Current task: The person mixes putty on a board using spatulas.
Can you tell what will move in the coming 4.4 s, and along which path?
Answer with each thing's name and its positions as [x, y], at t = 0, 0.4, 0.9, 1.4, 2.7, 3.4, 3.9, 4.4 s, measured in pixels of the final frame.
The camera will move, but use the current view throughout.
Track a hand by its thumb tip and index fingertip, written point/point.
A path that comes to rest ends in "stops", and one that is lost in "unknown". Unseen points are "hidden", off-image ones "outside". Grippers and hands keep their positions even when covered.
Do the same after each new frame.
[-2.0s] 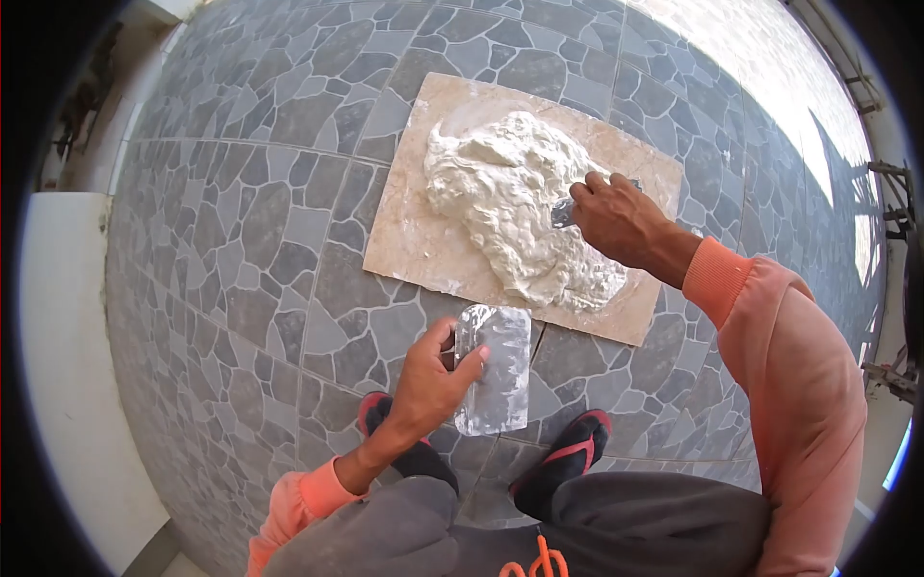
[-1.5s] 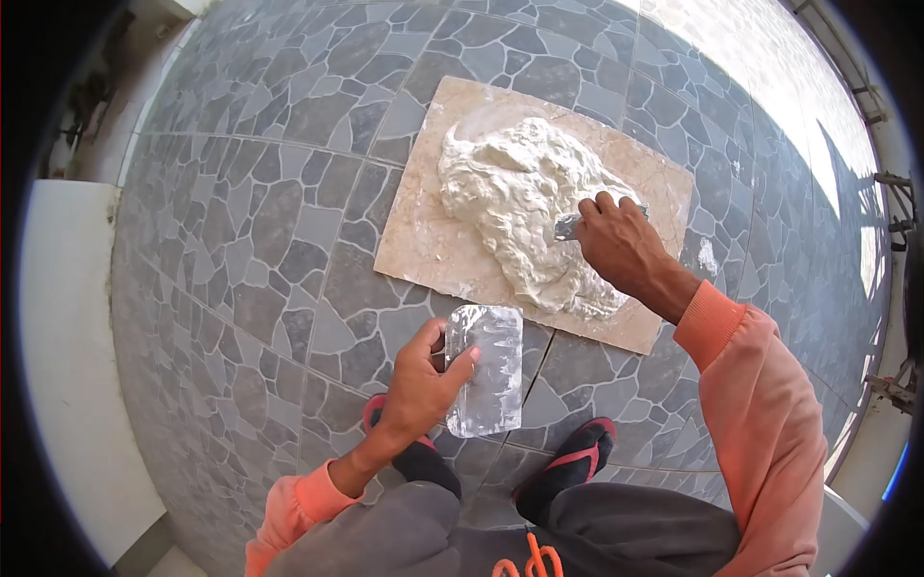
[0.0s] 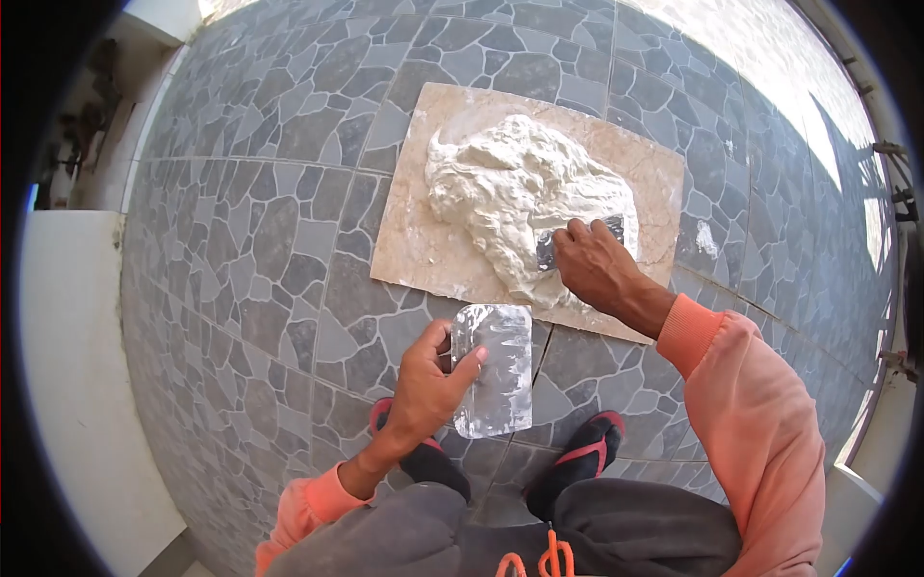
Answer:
dark rectangular metal scraper: [569, 242] [571, 237] [557, 230] [558, 227] [553, 223] [555, 217] [555, 234] [547, 225]
right hand: [573, 264]/[577, 262] [576, 251]/[578, 249] [560, 250]/[565, 246] [571, 242]/[576, 240] [564, 238]/[565, 232] [563, 236]/[567, 233] [566, 247]/[569, 242] [554, 246]/[556, 240]

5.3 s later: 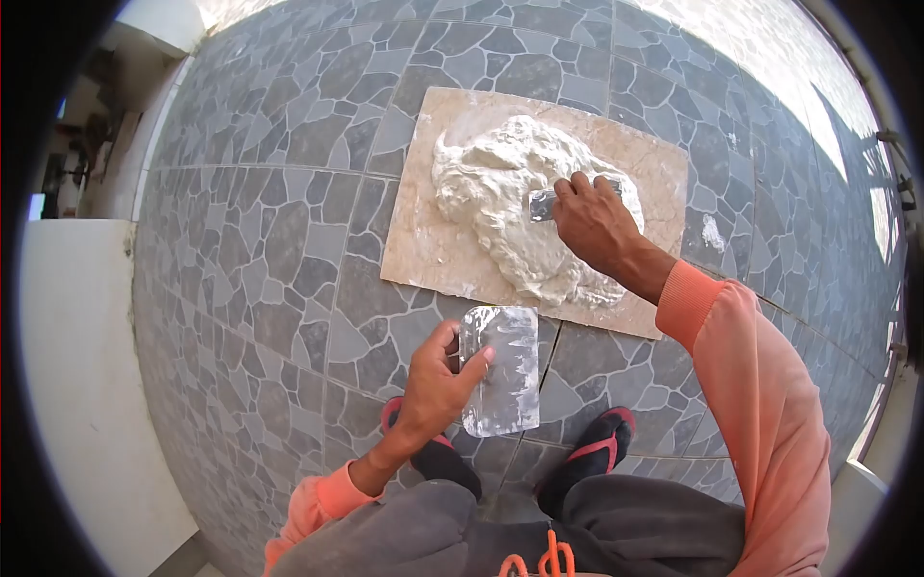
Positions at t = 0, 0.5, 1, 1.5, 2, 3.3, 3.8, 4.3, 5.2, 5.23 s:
dark rectangular metal scraper: [557, 202] [562, 234] [564, 206] [567, 216] [575, 205] [578, 196] [585, 199] [578, 202] [573, 190] [570, 206]
right hand: [573, 221]/[573, 211] [571, 251]/[574, 248] [575, 223]/[580, 224] [586, 227]/[589, 221] [583, 222]/[587, 221] [587, 212]/[591, 207] [604, 205]/[610, 202] [591, 220]/[595, 217] [595, 206]/[598, 202] [592, 216]/[595, 211]

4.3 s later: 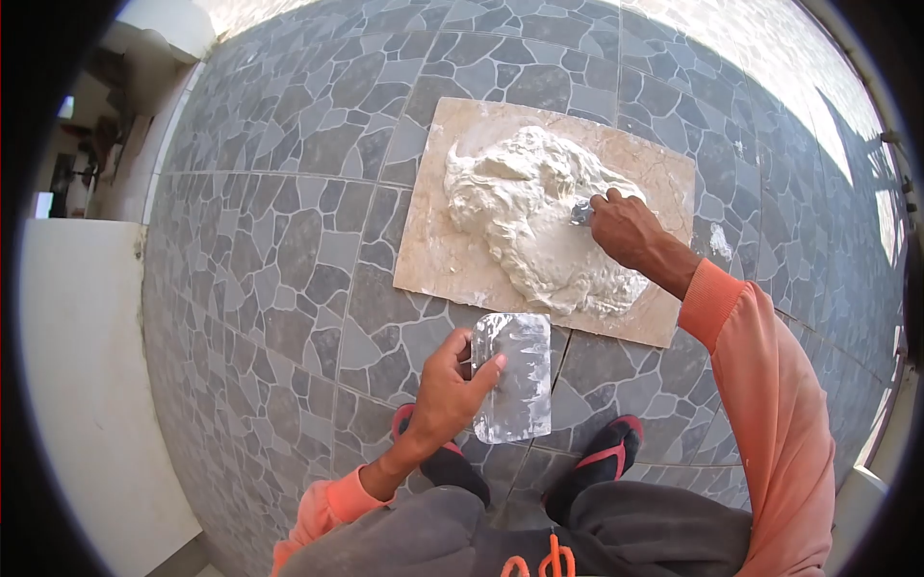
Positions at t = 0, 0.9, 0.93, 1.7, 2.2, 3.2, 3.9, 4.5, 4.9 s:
dark rectangular metal scraper: [589, 212] [584, 200] [581, 215] [589, 227] [588, 223] [582, 224] [581, 231] [569, 204] [571, 216]
right hand: [602, 229]/[606, 227] [606, 215]/[609, 211] [603, 225]/[606, 221] [609, 242]/[613, 239] [606, 234]/[609, 234] [598, 236]/[601, 233] [602, 246]/[604, 245] [585, 220]/[586, 215] [590, 229]/[591, 226]

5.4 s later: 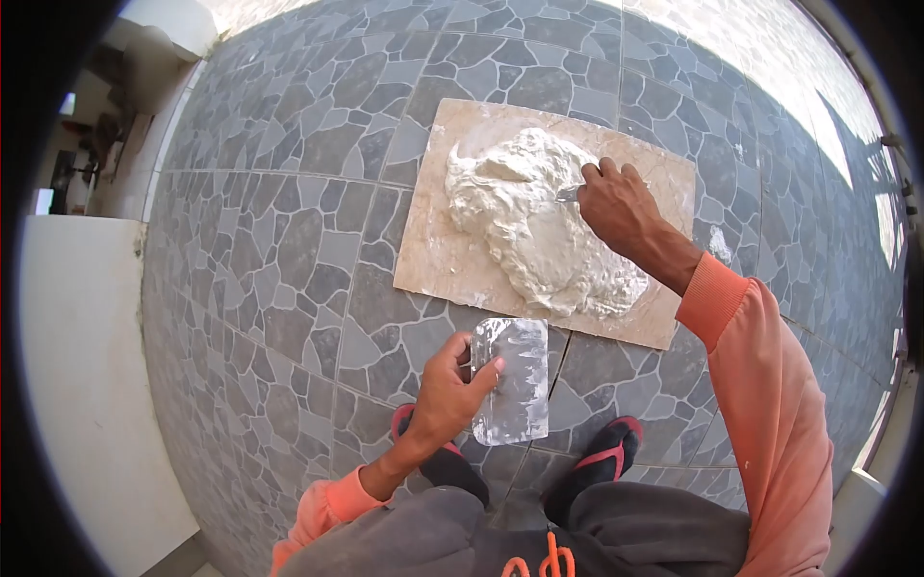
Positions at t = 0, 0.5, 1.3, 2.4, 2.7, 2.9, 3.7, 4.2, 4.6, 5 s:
dark rectangular metal scraper: [575, 195] [572, 218] [571, 193] [573, 205] [577, 200] [579, 186] [580, 217] [587, 218] [584, 208] [579, 208]
right hand: [598, 212]/[598, 207] [589, 232]/[590, 226] [592, 208]/[594, 202] [588, 221]/[593, 222] [585, 216]/[592, 216] [599, 194]/[606, 195] [595, 234]/[598, 231] [611, 222]/[612, 221] [605, 217]/[609, 216] [598, 214]/[601, 209]

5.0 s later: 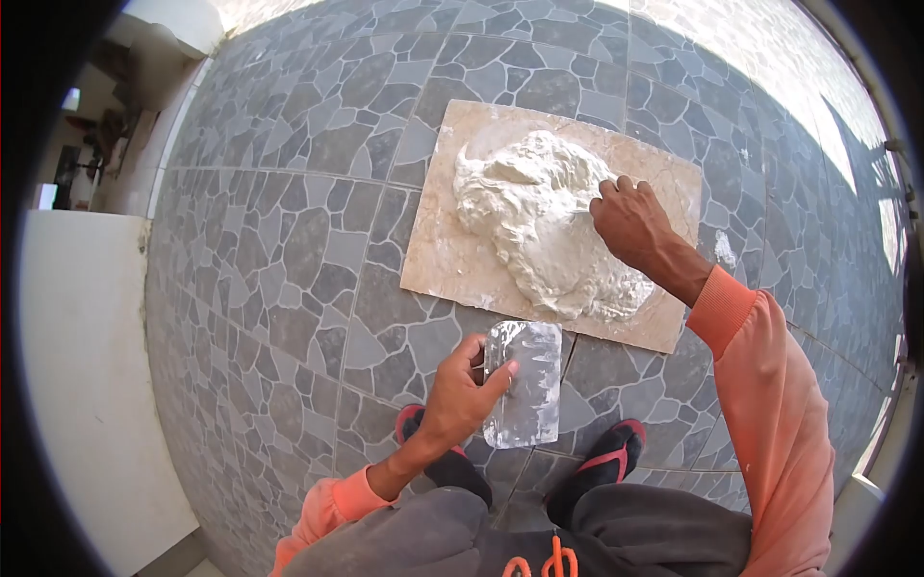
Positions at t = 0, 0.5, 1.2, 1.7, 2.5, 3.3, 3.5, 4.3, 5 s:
putty-smeared metal scraper with rounded corners: [523, 384] [524, 384] [559, 283] [578, 252] [592, 261] [571, 222] [578, 226] [520, 259] [505, 285]
dark rectangular metal scraper: [588, 212] [590, 222] [621, 248] [651, 235] [680, 243] [634, 225] [625, 221] [609, 181] [585, 199]
left hand: [516, 367]/[508, 347] [519, 369]/[508, 349] [552, 264]/[533, 245] [575, 238]/[561, 218] [558, 276]/[584, 267] [548, 237]/[549, 219] [557, 243]/[566, 219] [511, 255]/[502, 235] [490, 275]/[481, 259]
right hand: [607, 218]/[609, 213] [620, 234]/[617, 232] [633, 244]/[643, 246] [675, 234]/[671, 237] [731, 244]/[716, 241] [678, 228]/[661, 222] [661, 219]/[656, 218] [638, 189]/[632, 182] [606, 208]/[611, 203]

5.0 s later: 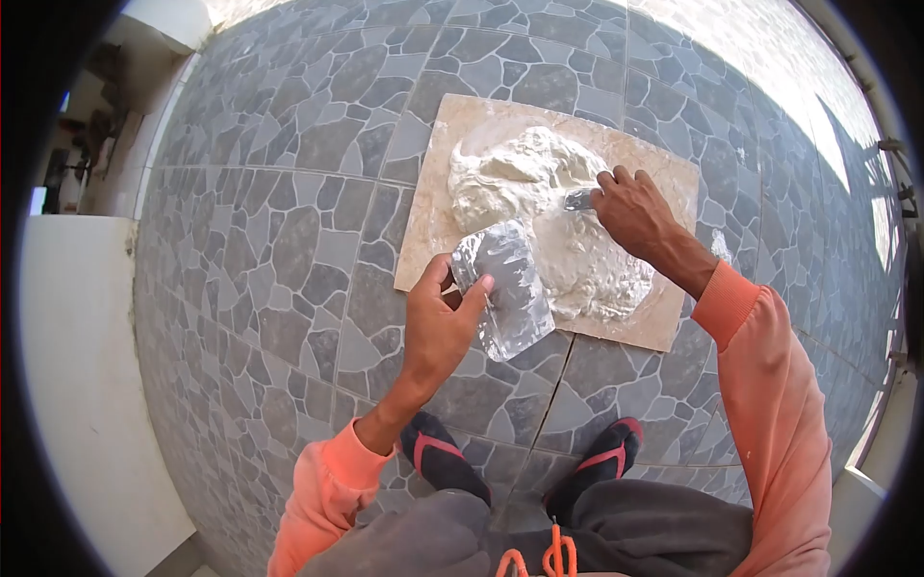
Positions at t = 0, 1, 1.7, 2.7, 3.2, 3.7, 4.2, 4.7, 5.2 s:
putty-smeared metal scraper with rounded corners: [504, 290] [504, 315] [510, 319] [518, 324] [520, 324] [516, 314] stops
dark rectangular metal scraper: [583, 199] [575, 212] [573, 199] [573, 195] [571, 204] [569, 206] [573, 192] [578, 200] [584, 174]
left hand: [489, 280]/[479, 263] [484, 306]/[476, 293] [491, 310]/[483, 298] [499, 315]/[491, 301] [500, 316]/[491, 302] [495, 305]/[485, 291] [489, 300]/[479, 283] [492, 302]/[484, 289] [491, 304]/[482, 292]
right hand: [605, 209]/[609, 204] [601, 220]/[603, 216] [592, 212]/[592, 207] [590, 210]/[593, 205] [593, 208]/[598, 206] [585, 221]/[591, 220] [596, 203]/[599, 200] [597, 215]/[602, 215] [608, 192]/[611, 190]

